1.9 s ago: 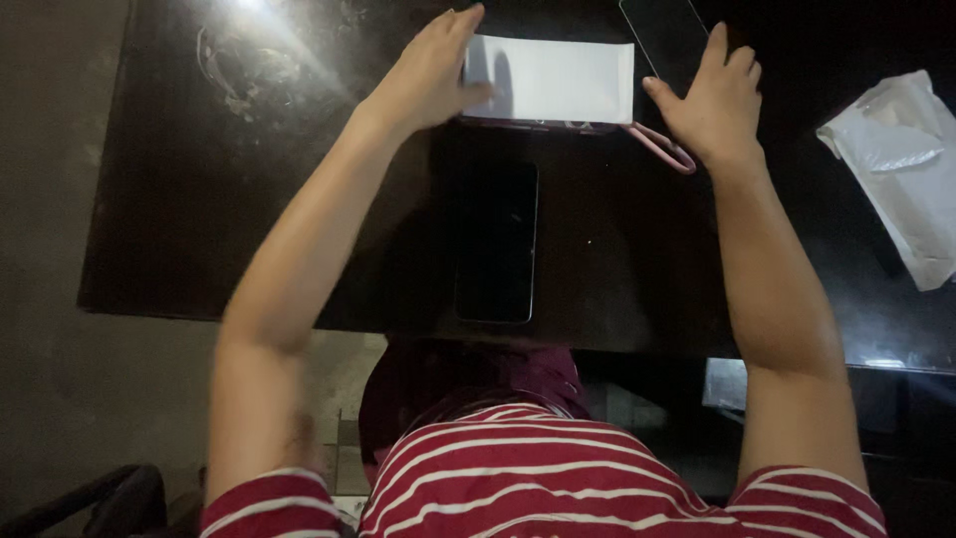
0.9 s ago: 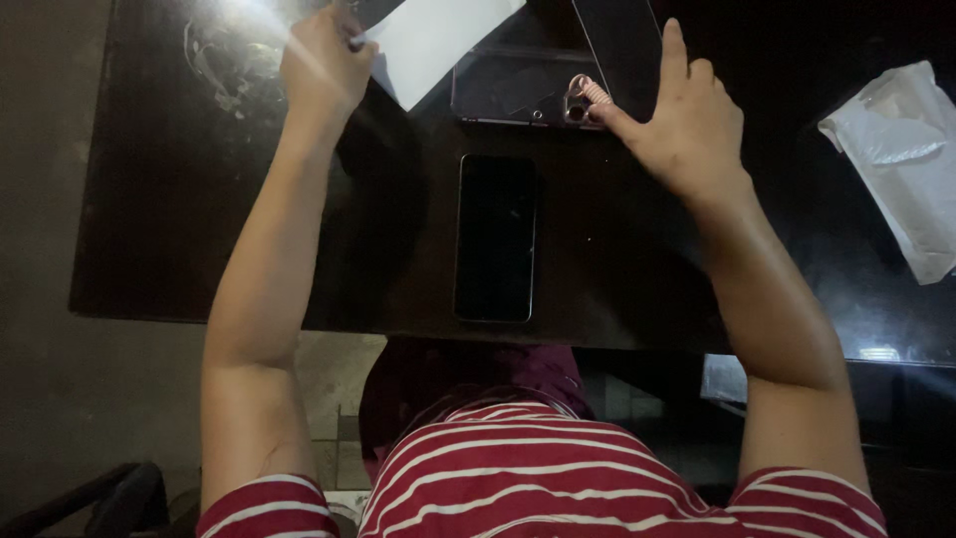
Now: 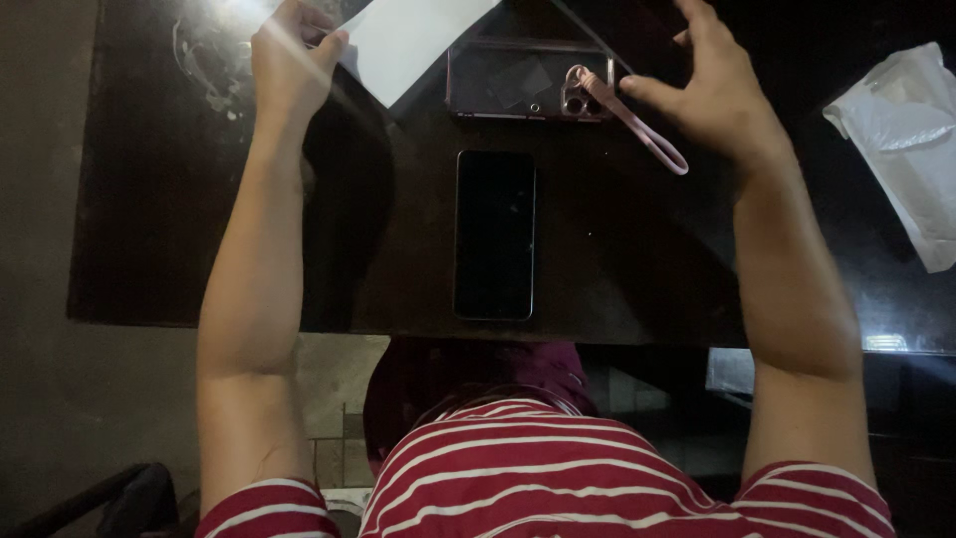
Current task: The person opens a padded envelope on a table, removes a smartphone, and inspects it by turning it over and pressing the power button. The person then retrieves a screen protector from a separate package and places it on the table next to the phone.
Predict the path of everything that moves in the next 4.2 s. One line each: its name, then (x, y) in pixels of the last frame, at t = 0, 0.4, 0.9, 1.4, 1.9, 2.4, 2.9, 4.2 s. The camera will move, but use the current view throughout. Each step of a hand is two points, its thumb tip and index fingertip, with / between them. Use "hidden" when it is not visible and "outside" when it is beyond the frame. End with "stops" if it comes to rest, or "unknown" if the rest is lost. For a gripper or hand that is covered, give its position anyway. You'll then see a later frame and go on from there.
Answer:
tinted screen protector with red print: (623, 27) (594, 40) (586, 51) (576, 53) (548, 74) (538, 99) (527, 104) (538, 123)
left hand: (339, 33)/(330, 27) (411, 50)/(402, 30) (507, 95)/(487, 63) (507, 52)/(500, 47) (518, 69)/(514, 76) (507, 79)/(510, 91) (501, 80)/(487, 70) (506, 107)/(502, 98)
right hand: (630, 92)/outside (594, 105)/outside (581, 120)/(646, 13) (572, 126)/(638, 13) (537, 155)/(603, 39) (536, 140)/(595, 35) (556, 143)/(577, 57) (578, 128)/(587, 64)

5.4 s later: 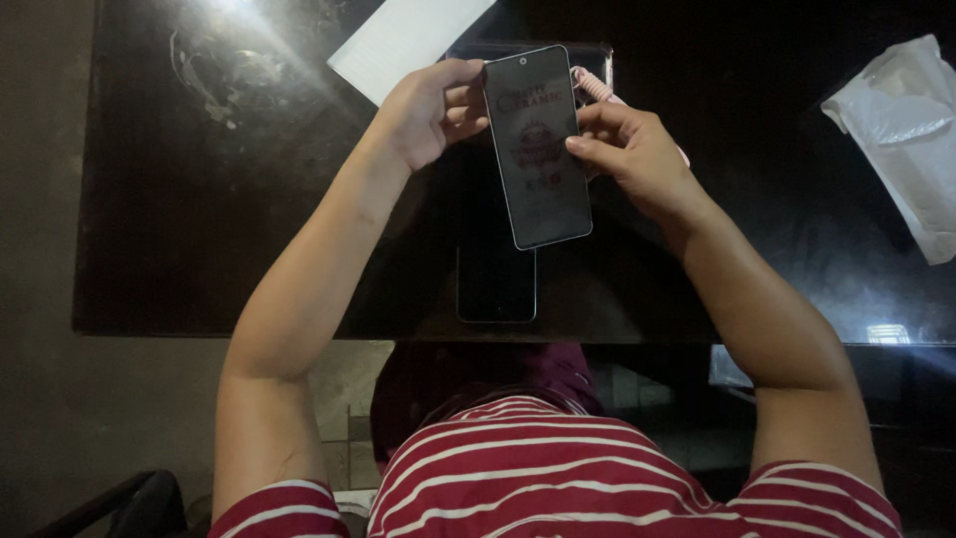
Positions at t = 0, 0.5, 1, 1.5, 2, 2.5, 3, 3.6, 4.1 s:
tinted screen protector with red print: (538, 146) (537, 153) (536, 153) (536, 153) (567, 121) (567, 101) (556, 104) stops
left hand: (474, 66)/(487, 75) (477, 65)/(483, 84) (483, 66)/(478, 87) (480, 65)/(482, 84) (460, 47)/(467, 55) (475, 239)/(463, 139) (457, 266)/(473, 142) stops
right hand: (570, 145)/(563, 130) (567, 149)/(564, 133) (567, 148)/(564, 132) (567, 148)/(561, 133) (600, 118)/(594, 92) (601, 115)/(606, 82) (513, 275)/(507, 176) (502, 276)/(490, 186) (493, 274)/(473, 200)

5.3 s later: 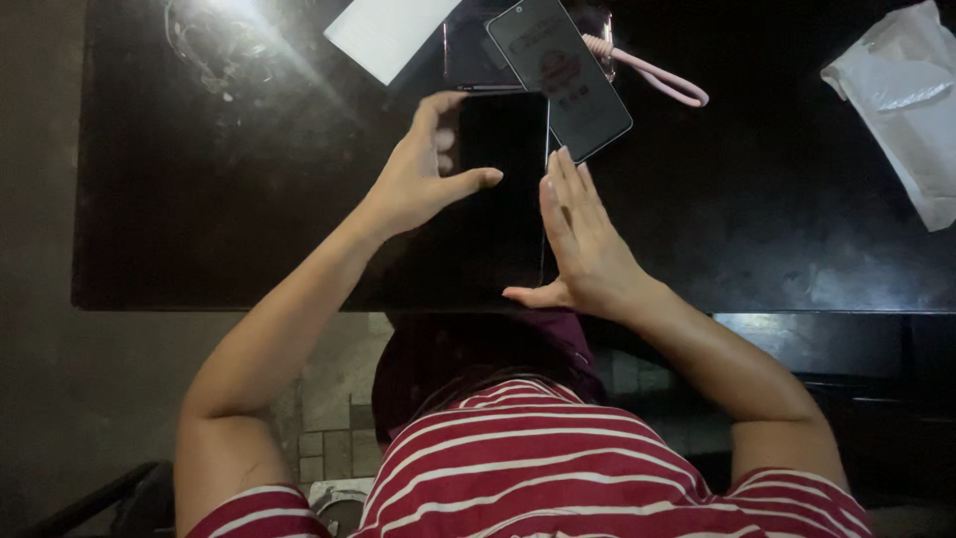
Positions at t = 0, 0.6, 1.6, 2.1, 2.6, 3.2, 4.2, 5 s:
black smartphone: (500, 191) (493, 148) (500, 165) (488, 153) (489, 155) (502, 169) (499, 169) (469, 133)
left hand: (494, 176)/(461, 105) (431, 97)/(495, 107) (440, 116)/(539, 138) (428, 112)/(507, 105) (426, 111)/(527, 135) (438, 123)/(535, 146) (427, 107)/(523, 129) (384, 94)/(506, 95)
right hand: (505, 298)/(546, 177) (498, 273)/(538, 146) (503, 87)/outside (470, 246)/(492, 82) (456, 146)/(494, 15) (473, 95)/(506, 46) (482, 209)/(463, 115) (551, 297)/(505, 211)

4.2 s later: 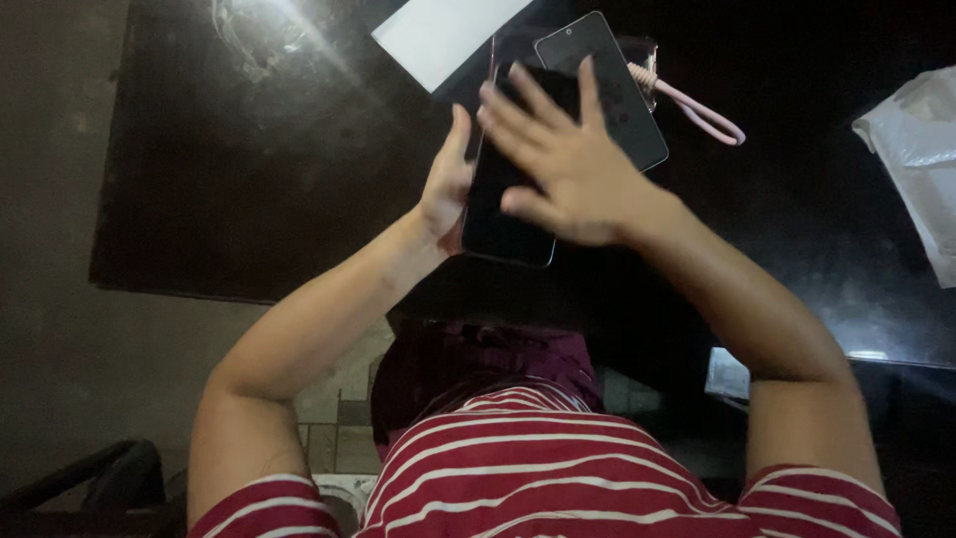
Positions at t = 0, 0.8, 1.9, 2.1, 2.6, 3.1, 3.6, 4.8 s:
black smartphone: (520, 167) (494, 130) (504, 145) (520, 157) (532, 179) (540, 195) (529, 171) (533, 143)
left hand: (452, 102)/(545, 129) (411, 86)/(532, 94) (441, 97)/(545, 115) (462, 111)/(538, 122) (478, 125)/(563, 147) (496, 132)/(563, 156) (476, 116)/(551, 135) (526, 111)/(503, 131)
right hand: (504, 206)/(489, 112) (568, 298)/(525, 210) (559, 322)/(547, 208) (548, 234)/(559, 129) (493, 69)/outside (502, 140)/(544, 46) (498, 109)/(542, 13) (548, 156)/(565, 98)

